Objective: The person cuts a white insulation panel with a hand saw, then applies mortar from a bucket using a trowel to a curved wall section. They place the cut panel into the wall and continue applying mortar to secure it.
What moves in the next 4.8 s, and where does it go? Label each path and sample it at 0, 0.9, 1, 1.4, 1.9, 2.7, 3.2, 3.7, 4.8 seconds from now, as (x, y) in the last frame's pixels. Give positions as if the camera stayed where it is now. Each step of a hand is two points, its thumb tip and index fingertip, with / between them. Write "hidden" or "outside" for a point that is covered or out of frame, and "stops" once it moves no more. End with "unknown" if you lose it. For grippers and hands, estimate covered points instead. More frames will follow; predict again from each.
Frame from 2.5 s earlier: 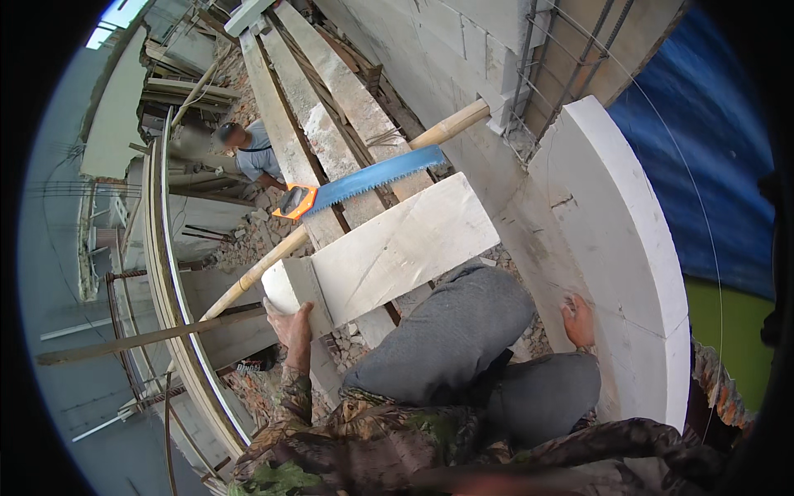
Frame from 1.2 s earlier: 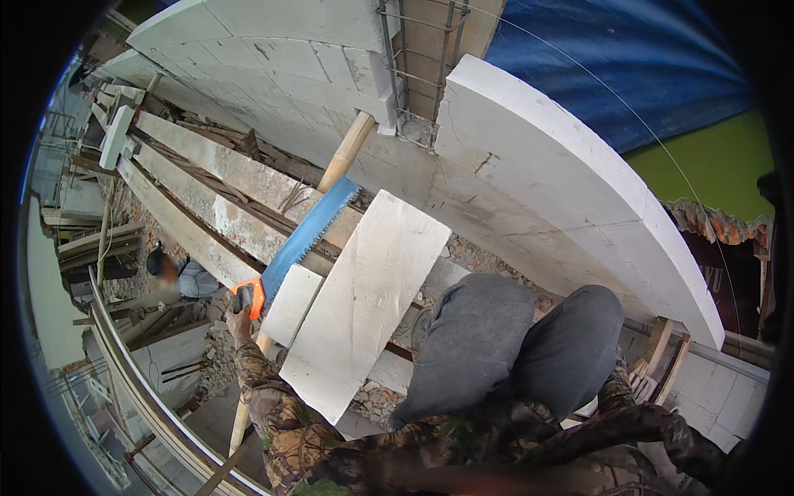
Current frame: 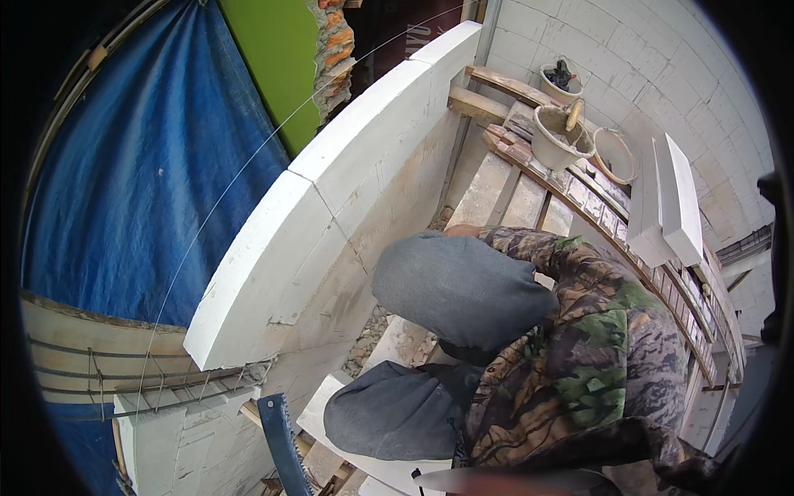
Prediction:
blue hand saw with orange handle: (283, 446) (260, 285) (269, 273) (333, 197) (508, 91) (428, 290) (368, 369) (349, 370) (362, 315)
small white block offcut: outside outside outside outside outside outside outside (386, 494) (248, 409)
left hand: (281, 435)/(273, 442) (320, 291)/(302, 298) (322, 286)/(303, 296) (300, 266)/(279, 287) (532, 169)/(475, 197) (524, 390)/(522, 393) (422, 476)/outside (408, 492)/outside (273, 407)/(253, 436)
right hand: (438, 248)/(432, 243) (433, 204)/(427, 203) (425, 211)/(420, 211) (528, 180)/(527, 183) (588, 90)/(575, 119) (495, 226)/(475, 212) (423, 306)/(421, 295) (402, 301)/(398, 294) (449, 253)/(449, 241)

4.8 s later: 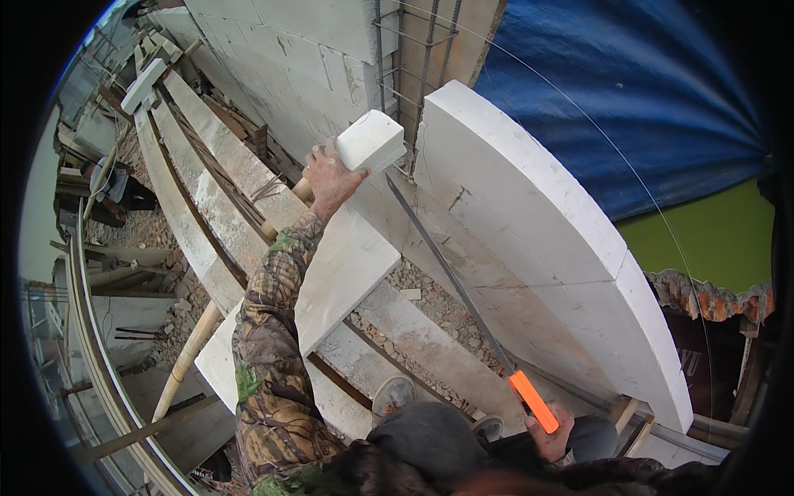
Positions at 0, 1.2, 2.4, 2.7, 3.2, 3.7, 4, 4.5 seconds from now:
blue hand saw with orange handle: (471, 310) (470, 329) (466, 328) (471, 325) (459, 328) (466, 324) (466, 335) (474, 327)
small white block offcut: (370, 143) (390, 119) (390, 122) stops
left hand: (366, 172)/(332, 139) (396, 147)/(358, 122) (400, 149)/(357, 128) (405, 150)/(364, 132) stops
right hand: (526, 420)/(536, 420) (517, 426)/(528, 428) (515, 419)/(522, 420) (517, 413)/(523, 414) (510, 413)/(516, 411) (513, 408)/(520, 407) (508, 412)/(516, 415) (522, 411)/(531, 412)

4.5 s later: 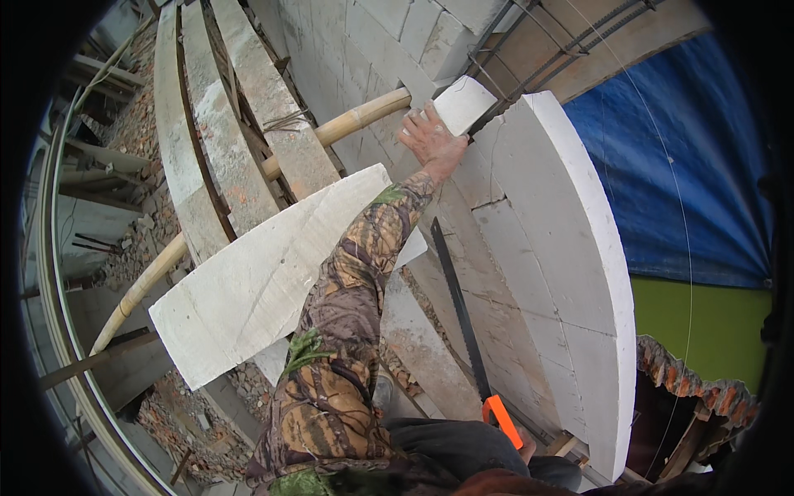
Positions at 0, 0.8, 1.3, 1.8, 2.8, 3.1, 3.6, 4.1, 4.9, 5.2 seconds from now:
blue hand saw with orange handle: (471, 341) (464, 333) (467, 335) (468, 336) (441, 303) (389, 308) (345, 342) (344, 352) (313, 321) (293, 313)
small white block offcut: (463, 105) (461, 104) (442, 118) (409, 103) (211, 105) (196, 128) (186, 164) stops
large white panel: (283, 275) (283, 275) (283, 275) (283, 275) (283, 275) (283, 275) (267, 303) (279, 312) (270, 310) (270, 311)
left hand: (462, 138)/(427, 105) (455, 135)/(419, 97) (436, 150)/(400, 117) (377, 127)/(372, 83) (239, 125)/(204, 112) (222, 143)/(188, 129) (167, 313)/(186, 304) (182, 335)/(198, 324) (178, 329)/(194, 320) (178, 329)/(192, 319)
right hand: (501, 435)/(508, 438) (495, 432)/(499, 435) (495, 433)/(500, 436) (498, 432)/(501, 437) (496, 435)/(503, 435) (458, 429)/(468, 423) (419, 433)/(422, 423) (416, 435)/(423, 428) (383, 414)/(389, 396) (360, 396)/(367, 374)

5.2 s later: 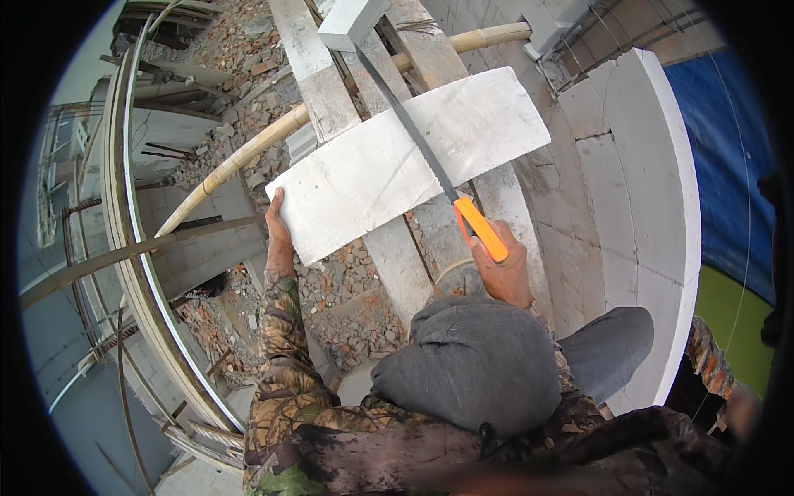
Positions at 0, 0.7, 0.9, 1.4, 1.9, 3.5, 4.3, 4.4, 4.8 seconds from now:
blue hand saw with orange handle: (432, 161) (431, 161) (455, 203) (437, 163) (449, 186) (461, 193) (463, 195) (454, 180) (456, 185)
right hand: (478, 252)/(486, 235) (480, 249)/(484, 235) (496, 280)/(497, 266) (493, 264)/(494, 251) (501, 272)/(498, 263) (497, 248)/(494, 237) (509, 256)/(507, 247) (505, 250)/(504, 240) (499, 250)/(498, 241)

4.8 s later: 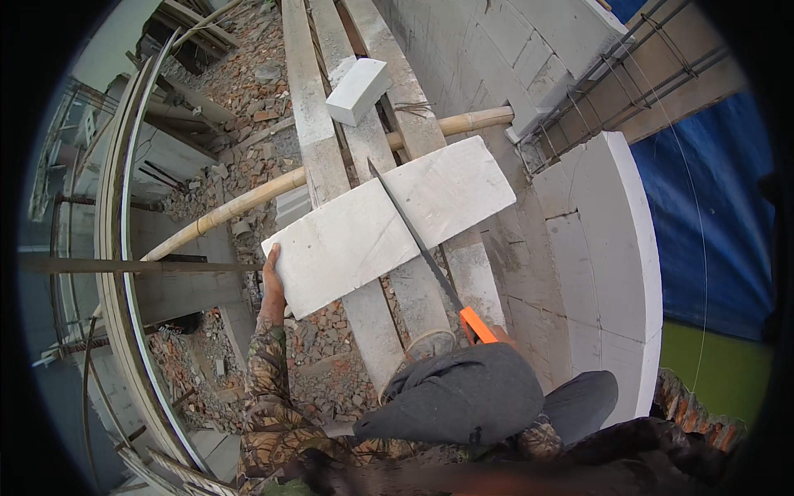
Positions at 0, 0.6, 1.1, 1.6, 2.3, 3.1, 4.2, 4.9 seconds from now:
blue hand saw with orange handle: (432, 263) (423, 250) (444, 285) (446, 291) (447, 301) (450, 305) (435, 280) (438, 289)
left hand: (277, 244)/(292, 244) (274, 243)/(288, 243) (274, 246)/(287, 245) (271, 245)/(283, 244) (269, 234)/(282, 233) (271, 234)/(283, 231) (270, 234)/(280, 233) (267, 234)/(277, 233)
right hand: (466, 322)/(466, 314) (464, 319)/(463, 310) (464, 321)/(464, 314) (470, 329)/(469, 318) (465, 345)/(473, 325) (465, 339)/(467, 327) (460, 328)/(459, 317) (455, 328)/(457, 313)

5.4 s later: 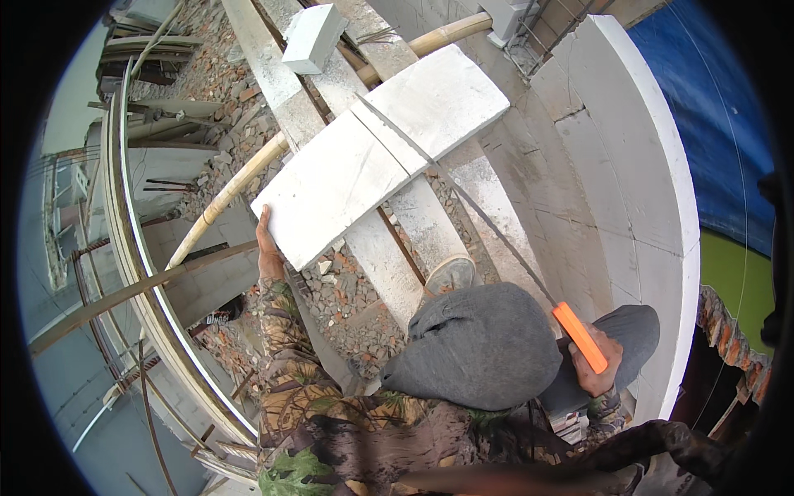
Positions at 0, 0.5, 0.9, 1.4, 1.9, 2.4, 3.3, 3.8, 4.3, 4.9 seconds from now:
blue hand saw with orange handle: (496, 233) (497, 139) (588, 197) (439, 76) (322, 81) (331, 89) (339, 86) stops
large white panel: (376, 151) (385, 162) (385, 158) (382, 159) (376, 174) (385, 169) (394, 176) (399, 182) (393, 177) (347, 219)
left hand: (268, 206)/(282, 201) (294, 242)/(304, 228) (293, 239)/(303, 227) (295, 238)/(307, 226) (296, 242)/(308, 227) (292, 245)/(306, 228) (287, 248)/(303, 234) (286, 241)/(299, 238) (288, 241)/(302, 237) (282, 251)/(295, 237)
right hand: (568, 340)/(575, 325) (550, 230)/(534, 233) (585, 255)/(583, 250) (533, 182)/(539, 164) (394, 58)/(384, 52) (399, 74)/(399, 68) (483, 113)/(509, 108) (485, 72)/(509, 60) (462, 90)/(487, 83) (454, 174)/(462, 169)

